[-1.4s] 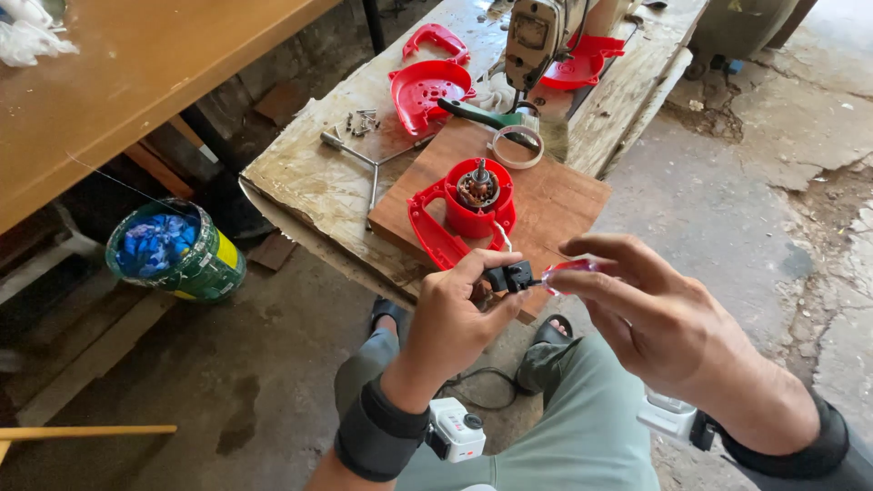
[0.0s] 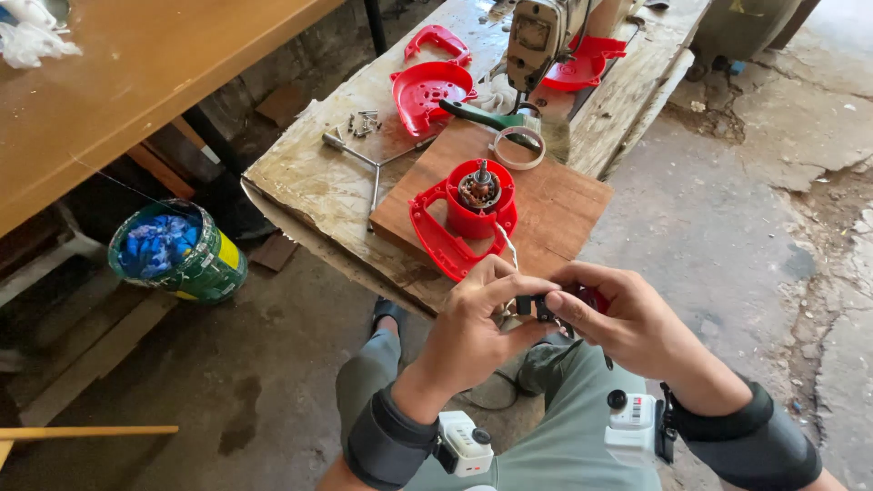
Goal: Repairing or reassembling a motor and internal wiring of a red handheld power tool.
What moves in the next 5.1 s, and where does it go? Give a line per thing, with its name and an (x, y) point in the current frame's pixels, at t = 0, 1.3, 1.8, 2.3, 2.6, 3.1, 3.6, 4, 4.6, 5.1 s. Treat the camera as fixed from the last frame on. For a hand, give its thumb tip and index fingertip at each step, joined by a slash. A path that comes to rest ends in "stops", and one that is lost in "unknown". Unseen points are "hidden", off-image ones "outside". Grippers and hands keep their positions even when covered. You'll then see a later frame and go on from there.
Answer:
black trigger switch: (535, 306) hidden (522, 259) (522, 259) (522, 259) (522, 259) (522, 259) (522, 259) (511, 256) (550, 280)
red-handled screwdriver: (595, 301) (549, 304) (590, 291) (580, 305) (573, 314) (562, 330) hidden hidden hidden (601, 288)
white motor wires: (511, 251) (508, 241) (525, 258) (519, 266) (518, 265) (513, 269) (506, 264) (503, 265) (504, 261) (493, 254)
left hand: (555, 330)/(552, 285) (516, 329)/(530, 234) (521, 302)/(527, 279) (511, 317)/(514, 242) (513, 319)/(520, 257) (522, 331)/(517, 321) (513, 318)/(509, 314) (513, 327)/(505, 323) (490, 306)/(485, 305) (513, 302)/(508, 295)
right hand: (553, 297)/(546, 301) (515, 316)/(516, 313) (549, 293)/(549, 295) (532, 318)/(516, 296) (538, 329)/(528, 308) (538, 340)/(533, 326) (527, 331)/(523, 313) (532, 331)/(530, 322) (537, 268)/(503, 235) (560, 303)/(554, 264)

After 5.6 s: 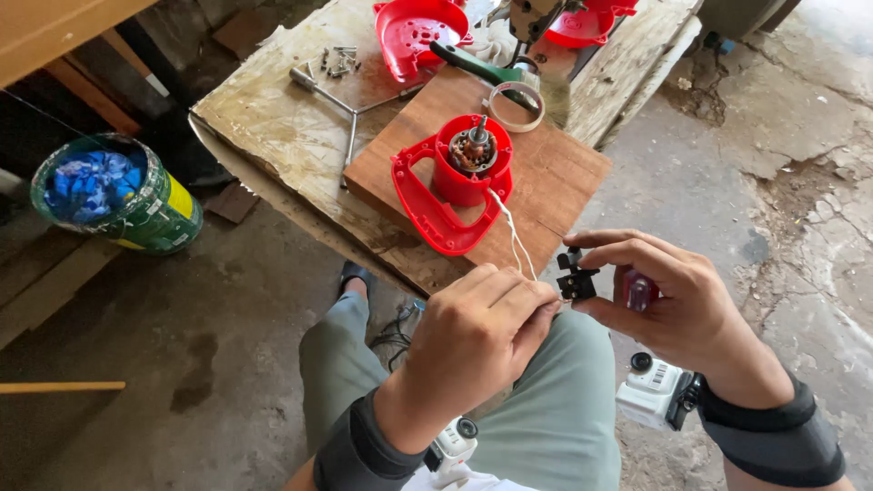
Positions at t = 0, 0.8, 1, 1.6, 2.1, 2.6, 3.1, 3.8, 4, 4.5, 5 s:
black trigger switch: (576, 276) (563, 274) (563, 273) (526, 254) (517, 253) (521, 253) (512, 251) (519, 250) (519, 250) (519, 250) (512, 252)
red-handled screwdriver: (638, 291) (625, 291) (626, 291) (620, 278) (581, 255) (586, 257) (579, 262) (584, 254) (586, 253) (587, 254) (596, 243)
left hand: (552, 306)/(547, 299) (545, 306)/(536, 292) (539, 286)/(522, 269) (531, 262)/(532, 255) (524, 257)/(518, 251) (533, 261)/(521, 252) (522, 253)/(514, 252) (531, 257)/(517, 248) (532, 258)/(516, 247) (533, 258)/(515, 245) (519, 256)/(509, 253)
right hand: (582, 307)/(585, 266) (570, 300)/(573, 260) (573, 302)/(573, 260) (612, 233)/(604, 238) (582, 272)/(592, 232) (580, 261)/(597, 239) (586, 286)/(578, 246) (585, 261)/(598, 240) (585, 259)/(596, 241) (588, 256)/(595, 246) (600, 269)/(592, 246)

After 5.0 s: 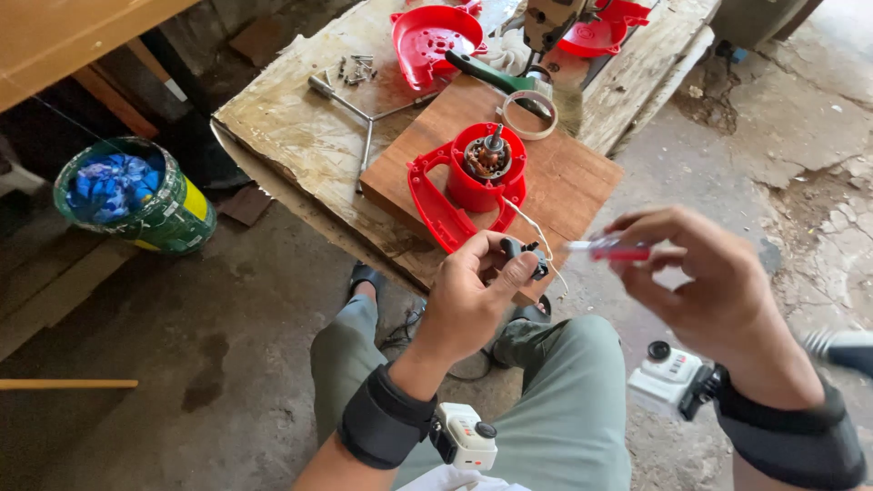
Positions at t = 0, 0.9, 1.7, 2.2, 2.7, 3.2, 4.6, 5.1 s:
black trigger switch: (527, 258) (540, 303) (560, 280) (556, 281) (554, 285) (557, 289) (561, 300) (547, 240)
red-handled screwdriver: (610, 250) (583, 297) (609, 294) (604, 298) (600, 303) (601, 309) (606, 323) (568, 252)
white motor wires: (543, 239) (543, 239) (513, 242) (514, 244) (514, 242) (518, 242) (530, 248) (544, 248)
left hand: (533, 261)/(523, 259) (540, 294)/(553, 282) (534, 310)/(532, 301) (532, 314)/(529, 301) (532, 311)/(524, 303) (534, 306)/(528, 300) (529, 318)/(525, 307) (536, 304)/(529, 303)
right hand: (614, 275)/(606, 253) (548, 335)/(525, 265) (558, 318)/(560, 249) (553, 316)/(561, 249) (554, 319)/(564, 256) (559, 320)/(565, 256) (556, 332)/(570, 267) (543, 265)/(560, 228)

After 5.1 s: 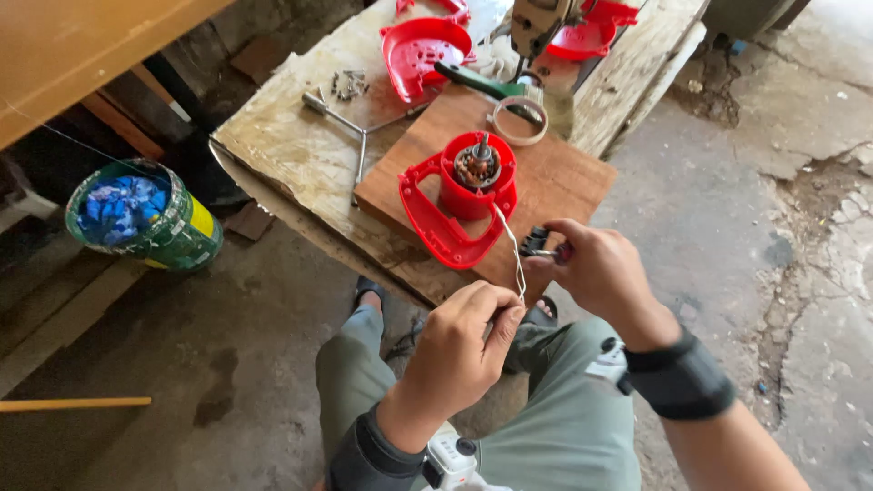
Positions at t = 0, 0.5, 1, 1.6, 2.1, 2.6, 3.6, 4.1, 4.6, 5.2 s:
black trigger switch: (535, 243) (531, 236) (531, 236) (531, 236) (531, 236) (531, 236) (552, 289) (547, 291) stops
red-handled screwdriver: (557, 254) (572, 343) (580, 331) (597, 345) (584, 360) (590, 251) (604, 301) (596, 306) (594, 314) (588, 321)
left hand: (520, 309)/(514, 308) (525, 312)/(522, 305) (524, 323)/(522, 310) (526, 326)/(521, 321) (532, 336)/(532, 327) (492, 300)/(488, 297) (520, 319)/(516, 311) (521, 324)/(517, 315) stops
right hand: (532, 267)/(548, 230) (538, 327)/(536, 300) (541, 326)/(540, 311) (556, 328)/(558, 309) (552, 337)/(552, 327) (555, 263)/(568, 244) (563, 320)/(555, 250) (558, 322)/(549, 252) (559, 326)/(551, 257) (558, 330)/(546, 263)

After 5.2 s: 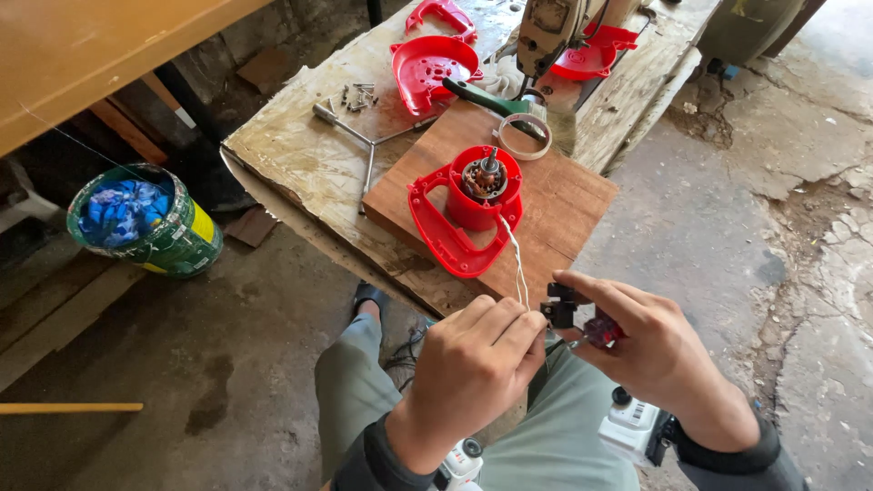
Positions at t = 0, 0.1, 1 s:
black trigger switch: (561, 307) (561, 307) (538, 260)
white motor wires: (518, 267) (518, 268) (539, 266)
left hand: (538, 335)/(537, 323) (533, 332)/(531, 325) (530, 313)/(522, 312)
right hand: (567, 341)/(557, 274) (567, 337)/(561, 272) (571, 282)/(570, 254)

